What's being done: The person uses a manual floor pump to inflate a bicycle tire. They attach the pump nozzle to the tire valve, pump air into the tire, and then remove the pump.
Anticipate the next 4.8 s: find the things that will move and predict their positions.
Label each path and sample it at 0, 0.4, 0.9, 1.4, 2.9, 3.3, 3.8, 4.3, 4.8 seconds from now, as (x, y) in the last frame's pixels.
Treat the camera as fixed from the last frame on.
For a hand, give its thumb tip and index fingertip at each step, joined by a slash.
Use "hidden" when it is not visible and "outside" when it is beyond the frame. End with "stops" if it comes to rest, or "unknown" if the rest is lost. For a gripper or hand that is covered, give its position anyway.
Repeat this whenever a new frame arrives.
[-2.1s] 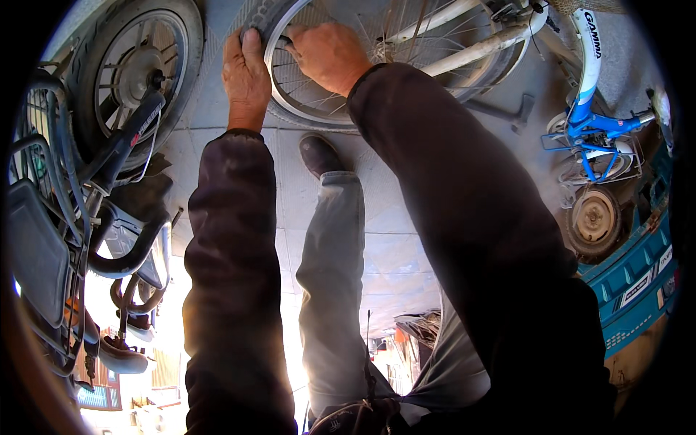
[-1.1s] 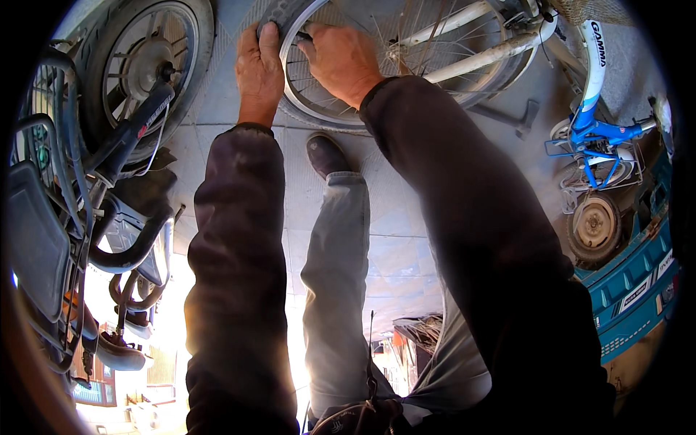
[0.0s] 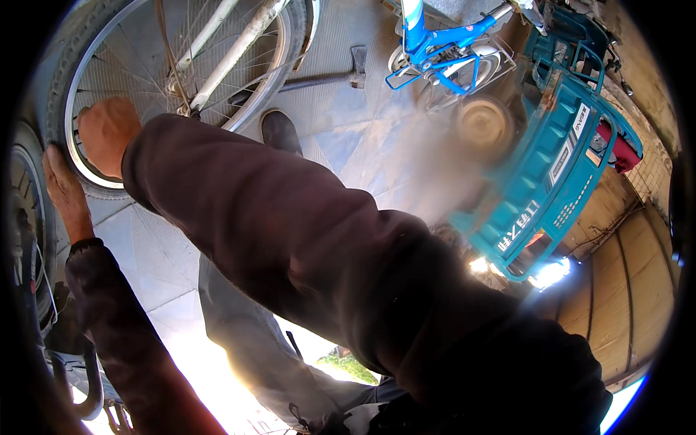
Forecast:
left hand: (51, 150)/(51, 142) (50, 150)/(52, 141) (49, 150)/(49, 143) (49, 152)/(49, 143) (56, 140)/(61, 135) stops
right hand: (90, 137)/(92, 136) (94, 137)/(94, 135) (91, 138)/(93, 137) (85, 139)/(90, 139) (95, 132)/(100, 125) stops

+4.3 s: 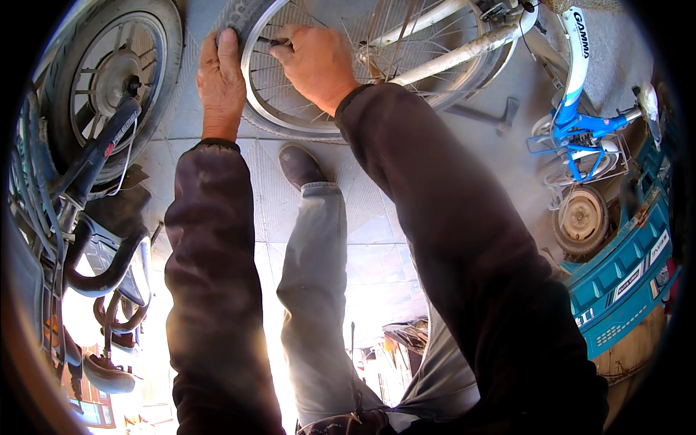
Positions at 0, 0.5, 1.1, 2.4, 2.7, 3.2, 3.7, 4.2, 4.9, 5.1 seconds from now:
small dark valve tool: (277, 42) (277, 41) (273, 40) (279, 42) (279, 43) (363, 143) (372, 224) (384, 232) (486, 292) (517, 290)
left hand: (227, 32)/(229, 34) (228, 30)/(227, 29) (231, 30)/(227, 30) (231, 32)/(227, 30) (230, 34)/(226, 29) (213, 28)/(249, 41) (218, 43)/(239, 48) (210, 69)/(209, 69) (483, 296)/(485, 281) (513, 291)/(518, 282)
right hand: (276, 46)/(281, 45) (275, 48)/(279, 46) (270, 47)/(277, 38) (273, 50)/(279, 44) (276, 51)/(287, 46) (349, 146)/(355, 137) (359, 226)/(364, 218) (377, 233)/(378, 228) (500, 291)/(481, 294) (528, 287)/(512, 289)

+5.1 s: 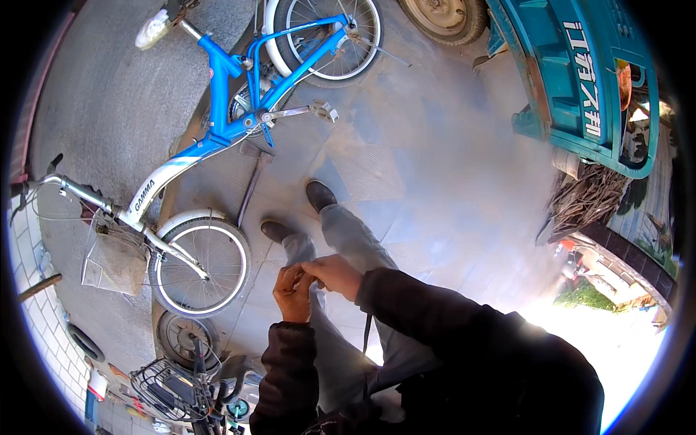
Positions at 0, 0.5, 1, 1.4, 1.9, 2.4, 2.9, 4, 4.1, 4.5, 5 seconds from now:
small dark valve tool: (301, 275) (269, 255) (303, 275) (310, 278) (310, 280) (310, 281) (310, 282) hidden hidden hidden hidden
left hand: (309, 274)/(304, 265) (279, 249)/(277, 246) (309, 267)/(306, 265) (315, 271)/(316, 270) (306, 274)/(308, 273) (302, 273)/(303, 272) (315, 272)/(312, 274) (281, 262)/(276, 261) (293, 270)/(289, 269) (320, 261)/(318, 260) (318, 259)/(317, 259)
right hand: (304, 263)/(304, 275) (312, 197)/(314, 211) (335, 99)/(343, 89) (319, 95)/(330, 76) (321, 90)/(332, 79) (322, 90)/(332, 82) (333, 127)/(333, 122) (184, 137)/(188, 134) (179, 130)/(183, 124) (174, 119)/(175, 112) (177, 110)/(177, 98)

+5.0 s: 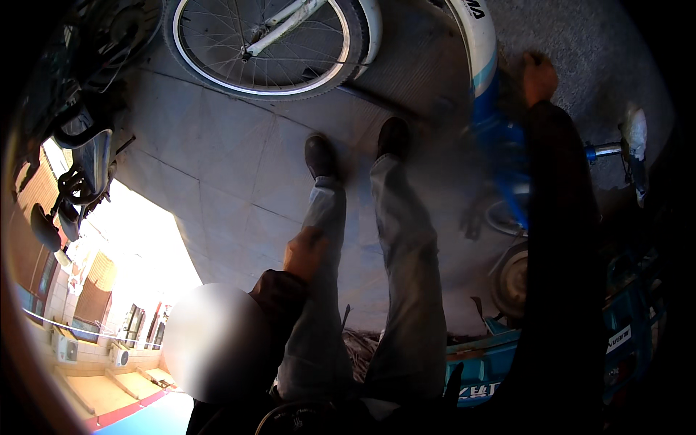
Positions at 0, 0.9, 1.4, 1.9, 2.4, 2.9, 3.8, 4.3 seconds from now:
left hand: (323, 240)/(318, 232) (274, 278)/(272, 269) (234, 314)/(237, 311) (265, 333)/(269, 329) (281, 336)/(284, 331) (279, 339)/(283, 335) (235, 333)/(238, 331) (213, 324)/(217, 322)
right hand: (525, 53)/(534, 54) (463, 252)/(463, 249) (421, 293)/(422, 293) (433, 258)/(436, 261) (251, 272)/(260, 270) (215, 277)/(221, 275) (134, 269)/(137, 267) (120, 268)/(122, 265)

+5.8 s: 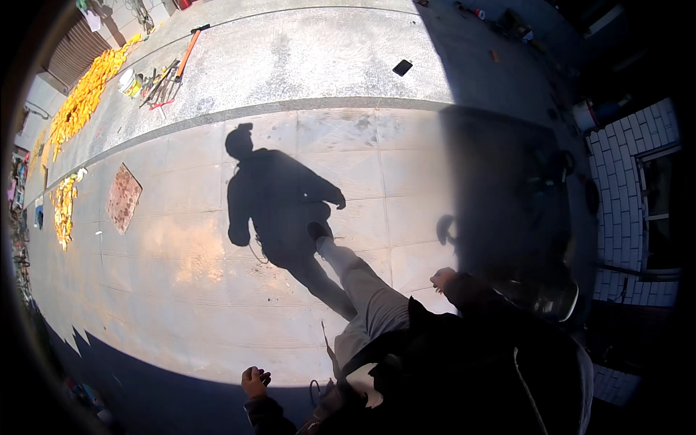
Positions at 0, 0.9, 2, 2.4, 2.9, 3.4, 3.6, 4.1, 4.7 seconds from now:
orange floor pump: (189, 50) (189, 50) (189, 50) (180, 69) (183, 56) (174, 43) (152, 46) (77, 117) (69, 183)
U-shaped metal wire foot bracket: hidden hidden hidden hidden hidden (189, 58) (168, 60) (114, 124) (129, 173)
left hand: (254, 369)/(254, 367) (198, 274)/(202, 278) (160, 195)/(164, 200) (162, 181)/(168, 186) (165, 177)/(171, 182) (174, 180)/(180, 184) (184, 188)/(190, 191) (108, 170)/(115, 179) (117, 212)/(121, 217)
right hand: (430, 277)/(432, 283) (276, 122)/(283, 126) (191, 88)/(198, 87) (184, 78)/(193, 79) (193, 71)/(195, 72) (187, 52)/(188, 55) (166, 54)/(167, 59) (107, 118)/(112, 121) (123, 167)/(135, 173)

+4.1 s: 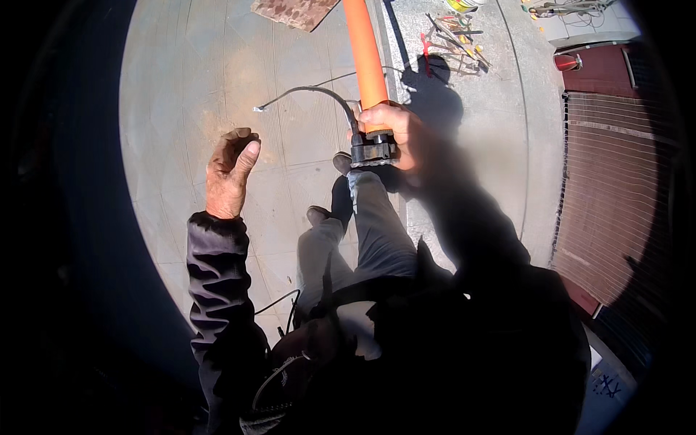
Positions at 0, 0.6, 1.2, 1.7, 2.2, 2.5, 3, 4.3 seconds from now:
orange floor pump: (367, 60) (170, 274) (182, 351) (187, 371) (187, 370) (188, 361) (197, 363) (199, 375)
U-shaped metal wire foot bracket: (357, 136) (257, 236) (249, 306) (236, 338) (208, 301) (209, 288) (219, 292) (238, 287)
left hand: (262, 142)/(258, 132) (197, 230)/(197, 227) (187, 300)/(191, 300) (187, 323)/(191, 322) (185, 321)/(190, 320) (189, 314)/(194, 312) (197, 320)/(201, 316) (195, 333)/(199, 328)
right hand: (374, 111)/(369, 116) (261, 238)/(263, 232) (233, 285)/(239, 290) (220, 322)/(225, 329) (195, 299)/(203, 300) (196, 290)/(209, 277) (200, 267)/(205, 281) (231, 263)/(249, 286)

